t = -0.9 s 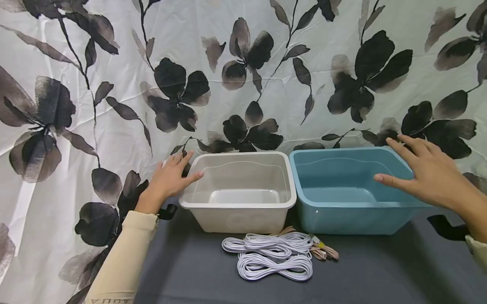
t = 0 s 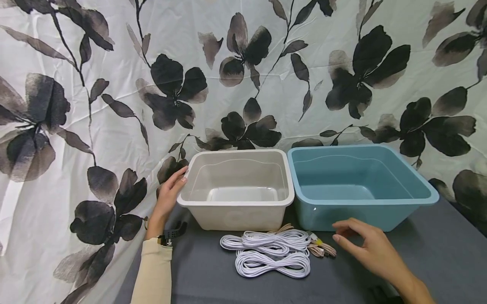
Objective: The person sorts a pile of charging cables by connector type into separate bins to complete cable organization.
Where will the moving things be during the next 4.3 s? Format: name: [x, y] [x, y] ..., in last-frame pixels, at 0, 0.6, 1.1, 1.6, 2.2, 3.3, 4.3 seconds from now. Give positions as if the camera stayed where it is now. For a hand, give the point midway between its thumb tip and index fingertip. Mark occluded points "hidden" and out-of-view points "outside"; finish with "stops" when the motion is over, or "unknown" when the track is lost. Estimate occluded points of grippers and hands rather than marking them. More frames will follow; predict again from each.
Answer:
small coiled pink cable with yellow tie: [316, 240] [316, 240] [313, 235] [315, 236] [316, 239] [315, 235] [312, 218]
right hand: [339, 233] [322, 241] [323, 240] [326, 242] [327, 247] [325, 241] [324, 225]

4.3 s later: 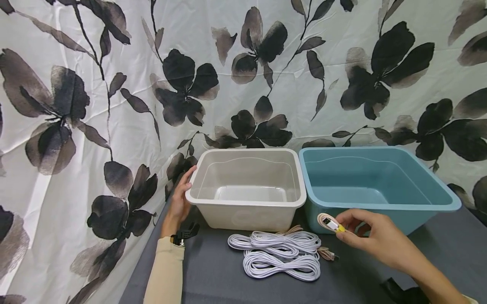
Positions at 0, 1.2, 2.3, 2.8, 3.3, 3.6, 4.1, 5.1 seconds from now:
small coiled pink cable with yellow tie: [330, 223] [301, 166] [273, 147] [263, 147] [253, 153] [248, 153] [243, 156] [246, 197]
right hand: [342, 230] [313, 173] [286, 152] [276, 152] [266, 156] [260, 156] [256, 159] [254, 163]

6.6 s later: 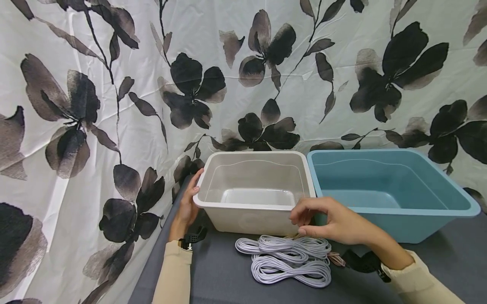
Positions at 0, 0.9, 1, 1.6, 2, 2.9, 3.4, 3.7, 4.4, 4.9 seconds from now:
slim white cable bundle: [294, 243] [294, 243] [294, 243] [293, 244] [294, 244] [295, 242] [295, 244] [295, 245] [298, 241] [308, 225]
right hand: [301, 227] [298, 240] [298, 241] [298, 246] [297, 246] [300, 246] [301, 248] [301, 248] [303, 245] [314, 229]

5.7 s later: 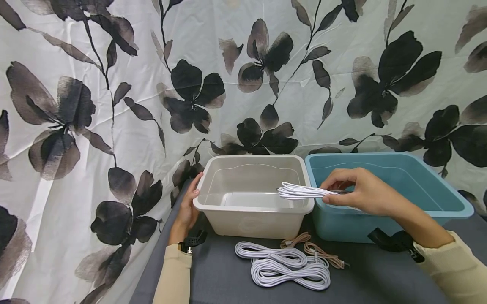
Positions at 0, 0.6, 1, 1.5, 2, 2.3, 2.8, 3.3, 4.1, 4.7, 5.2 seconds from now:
slim white cable bundle: [319, 193] [335, 170] [336, 161] [339, 148] [344, 149] [346, 153] [346, 157] [347, 157] [343, 189] stops
right hand: [328, 197] [339, 172] [341, 163] [343, 150] [348, 151] [349, 154] [349, 158] [349, 159] [351, 148] [346, 165] [333, 196]

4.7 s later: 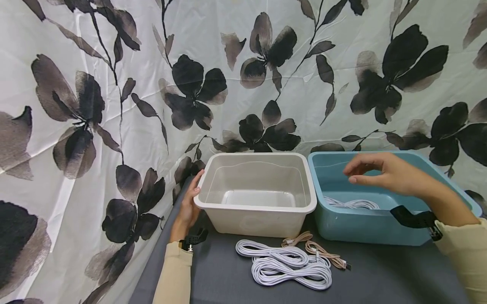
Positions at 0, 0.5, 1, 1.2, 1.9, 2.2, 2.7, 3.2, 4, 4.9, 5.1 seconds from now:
right hand: [355, 178] [336, 215] [302, 245] [291, 246] [281, 250] [277, 252] [277, 253] [276, 254] [277, 253] [280, 253] [283, 253]

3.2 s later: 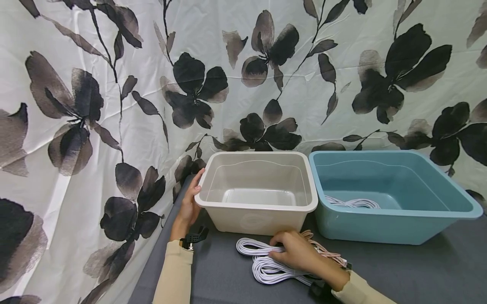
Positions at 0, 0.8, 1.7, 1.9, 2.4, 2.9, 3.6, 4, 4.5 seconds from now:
white figure-eight cable bundle: [272, 250] [274, 248] [278, 246] [280, 247] [287, 244] [296, 240] [311, 231] [326, 215] [344, 183]
right hand: [276, 253] [277, 252] [280, 252] [282, 252] [290, 249] [299, 245] [314, 235] [326, 218] [345, 185]

